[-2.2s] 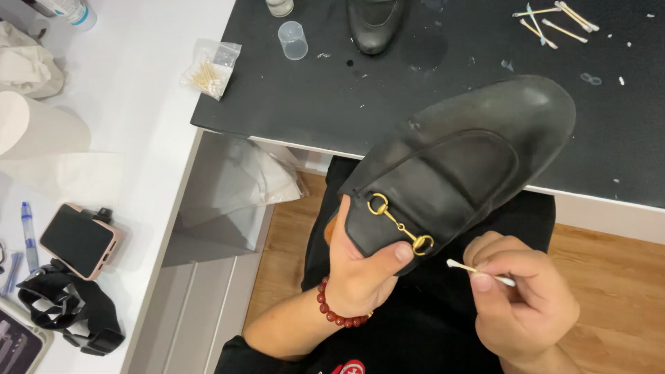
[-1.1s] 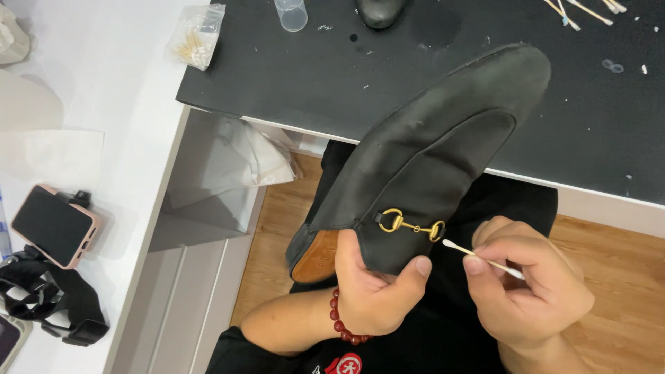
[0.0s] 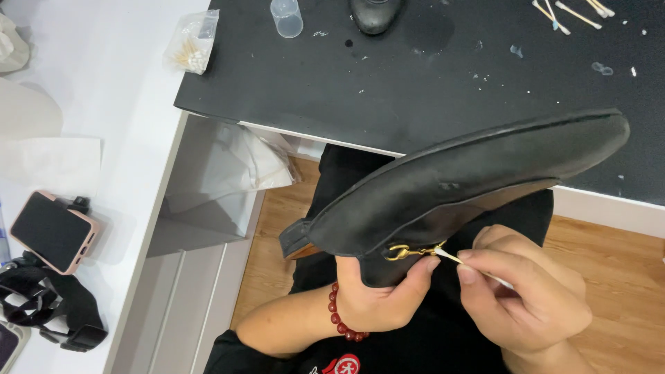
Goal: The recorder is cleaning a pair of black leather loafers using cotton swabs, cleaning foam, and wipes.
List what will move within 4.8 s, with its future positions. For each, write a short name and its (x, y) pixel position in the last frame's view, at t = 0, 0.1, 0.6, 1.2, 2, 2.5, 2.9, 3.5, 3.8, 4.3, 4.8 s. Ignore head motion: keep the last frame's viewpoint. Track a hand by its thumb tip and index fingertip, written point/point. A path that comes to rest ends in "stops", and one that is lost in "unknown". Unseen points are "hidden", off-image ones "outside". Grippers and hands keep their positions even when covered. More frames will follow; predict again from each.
black leather loafer with gold horsebit: (452, 187) (455, 198) (446, 209) (447, 216) (459, 221) (466, 227) (460, 221) (462, 257) (460, 264) (437, 192) (449, 192)
wooden cotton swab: (473, 269) (471, 268) (463, 269) (454, 269) (452, 272) (441, 278) (454, 275) (454, 271) (454, 268) (454, 264) (448, 269)
left hand: (429, 267)/(398, 213) (430, 268)/(408, 224) (428, 258)/(430, 235) (425, 273)/(426, 245) (430, 274)/(430, 241) (426, 276)/(429, 248) (424, 274)/(422, 238) (419, 289)/(422, 265) (423, 279)/(425, 255) (427, 256)/(397, 199) (422, 242)/(404, 197)
right hand: (462, 250)/(472, 242) (461, 248)/(472, 243) (464, 251)/(471, 250) (463, 253)/(474, 253) (461, 264)/(477, 264) (449, 278)/(461, 266) (462, 268)/(473, 262) (488, 278)/(490, 270) (495, 289)/(499, 288) (463, 255)/(476, 254) (462, 259)/(469, 258)

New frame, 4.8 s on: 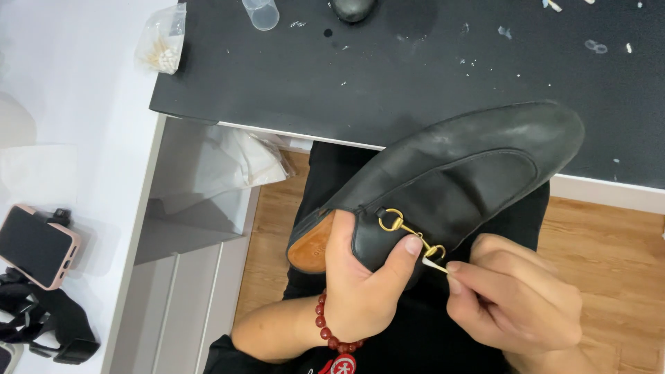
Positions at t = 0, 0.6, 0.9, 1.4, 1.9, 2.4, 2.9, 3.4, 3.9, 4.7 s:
black leather loafer with gold horsebit: (442, 187) (460, 186) (452, 181) (446, 176) (444, 180) (437, 190) (441, 194) (439, 198) (429, 199) (417, 187)
wooden cotton swab: (442, 268) (444, 280) (462, 275) (497, 291) (485, 281) (432, 260) (433, 265) (428, 267) (442, 256) (430, 246)
left hand: (414, 240)/(395, 194) (420, 242)/(404, 195) (420, 248)/(402, 197) (420, 263)/(387, 199) (418, 252)/(396, 194) (422, 240)/(404, 204) (422, 239)/(407, 197) (420, 243)/(406, 200) (421, 244)/(404, 195) (407, 230)/(386, 198)
right hand: (456, 257)/(463, 257) (457, 271)/(463, 272) (470, 268)/(478, 261) (480, 295)/(484, 280) (464, 279)/(483, 259) (437, 264)/(449, 249) (443, 263)/(452, 254) (444, 273)/(448, 257) (456, 254)/(465, 248) (432, 243)/(440, 241)

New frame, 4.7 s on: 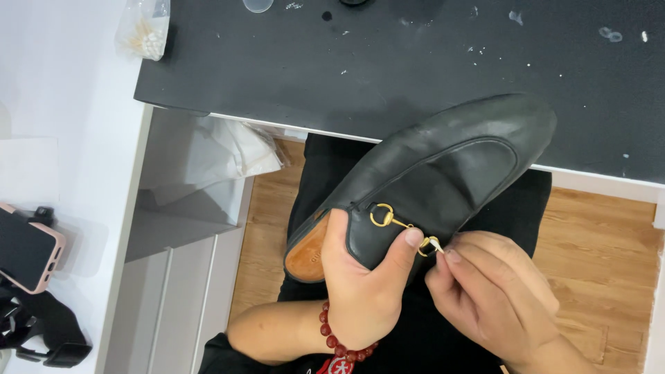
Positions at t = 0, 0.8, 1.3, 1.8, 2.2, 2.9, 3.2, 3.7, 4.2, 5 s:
black leather loafer with gold horsebit: (426, 185) (443, 188) (470, 204) (478, 231) (479, 187) (474, 177) (459, 170) (446, 173) (448, 120) (431, 75)
wooden cotton swab: (439, 247) (445, 267) (490, 283) (491, 285) (484, 284) (489, 282) (462, 261) (460, 239) (502, 187) (488, 108)
left hand: (414, 231)/(393, 196) (415, 252)/(389, 220) (415, 281)/(385, 213) (419, 288)/(413, 228) (414, 274)/(384, 195) (420, 265)/(390, 193) (426, 259)/(393, 198) (430, 250)/(400, 196) (443, 179)/(414, 142) (446, 93)/(425, 82)
right hand: (441, 244)/(451, 243) (445, 269)/(465, 270) (472, 267)/(488, 262) (475, 268)/(486, 262) (460, 268)/(480, 261) (470, 260)/(482, 254) (460, 250)/(475, 244) (470, 228)/(481, 226) (480, 175)/(485, 172) (470, 109)/(475, 101)

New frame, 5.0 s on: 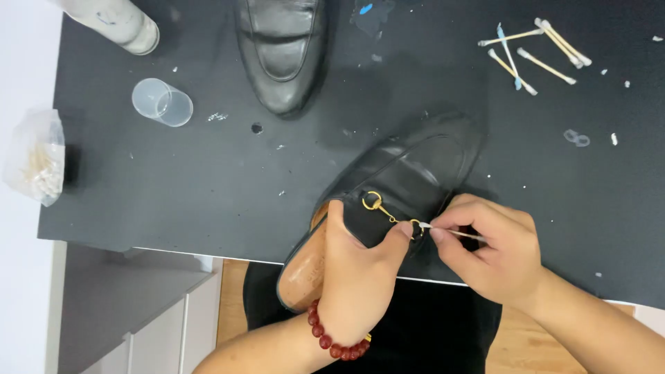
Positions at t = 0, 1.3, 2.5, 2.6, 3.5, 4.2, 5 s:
wooden cotton swab: (455, 233) (447, 239) (449, 238) (449, 237) (419, 235) (419, 229) (424, 243)
left hand: (407, 224)/(383, 204) (402, 222)/(380, 203) (402, 222)/(380, 203) (401, 222)/(379, 204) (400, 223)/(381, 205) (399, 222)/(379, 208) (413, 245)/(386, 211)
right hand: (436, 228)/(441, 225) (433, 236)/(432, 233) (431, 233)/(436, 232) (431, 233)/(433, 229) (423, 232)/(431, 233) (423, 225)/(430, 230) (427, 242)/(438, 244)

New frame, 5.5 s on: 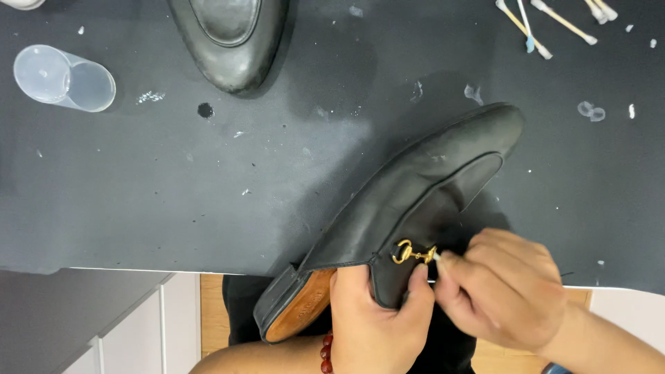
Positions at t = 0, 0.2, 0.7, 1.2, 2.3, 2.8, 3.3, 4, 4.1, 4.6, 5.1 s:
black leather loafer with gold horsebit: (400, 218) (395, 217) (393, 218) (410, 180) (466, 186) (459, 171) (469, 168) stops
wooden cotton swab: (436, 257) (437, 253) (437, 251) (478, 244) (525, 221) (499, 227) (453, 235) (471, 236) (454, 247) (465, 236) (467, 240)
left hand: (419, 268)/(399, 230) (419, 266)/(392, 223) (419, 263)/(396, 230) (377, 259)/(377, 244) (437, 262)/(452, 241) (436, 243)/(435, 223) (448, 247)/(461, 222) (460, 239)/(468, 224) (458, 236)/(466, 224) stops
right hand: (439, 257)/(451, 260) (442, 249)/(453, 253) (443, 249)/(451, 249) (461, 234)/(464, 232) (510, 228)/(518, 221) (492, 234)/(498, 228) (466, 248)/(484, 243) (478, 250)/(497, 241) (464, 260)/(479, 252) (473, 246)/(489, 237) (476, 251)/(491, 242)

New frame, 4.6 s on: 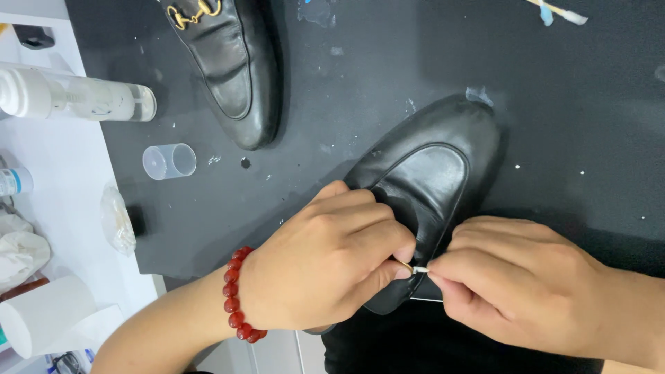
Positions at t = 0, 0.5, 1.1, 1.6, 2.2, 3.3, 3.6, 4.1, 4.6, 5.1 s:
wooden cotton swab: (422, 270) (418, 277) (418, 276) (418, 266) (417, 274) (417, 279) (417, 279) (421, 281) (426, 292) (422, 288)
left hand: (401, 274)/(400, 260) (400, 271)/(397, 260) (402, 273)/(395, 260) (402, 275)/(402, 258) (402, 276)/(397, 263) (403, 282)/(394, 268) (402, 289)/(392, 273) (401, 292)/(394, 279) (410, 286)/(369, 280) (412, 282)/(360, 283)
right hand: (440, 280)/(444, 271) (439, 286)/(439, 278) (436, 283)/(436, 278) (438, 273)/(435, 262) (434, 276)/(433, 269) (441, 295)/(432, 281) (439, 288)/(433, 281) (439, 291)/(432, 282) (437, 289)/(443, 281) (444, 293)/(442, 282)

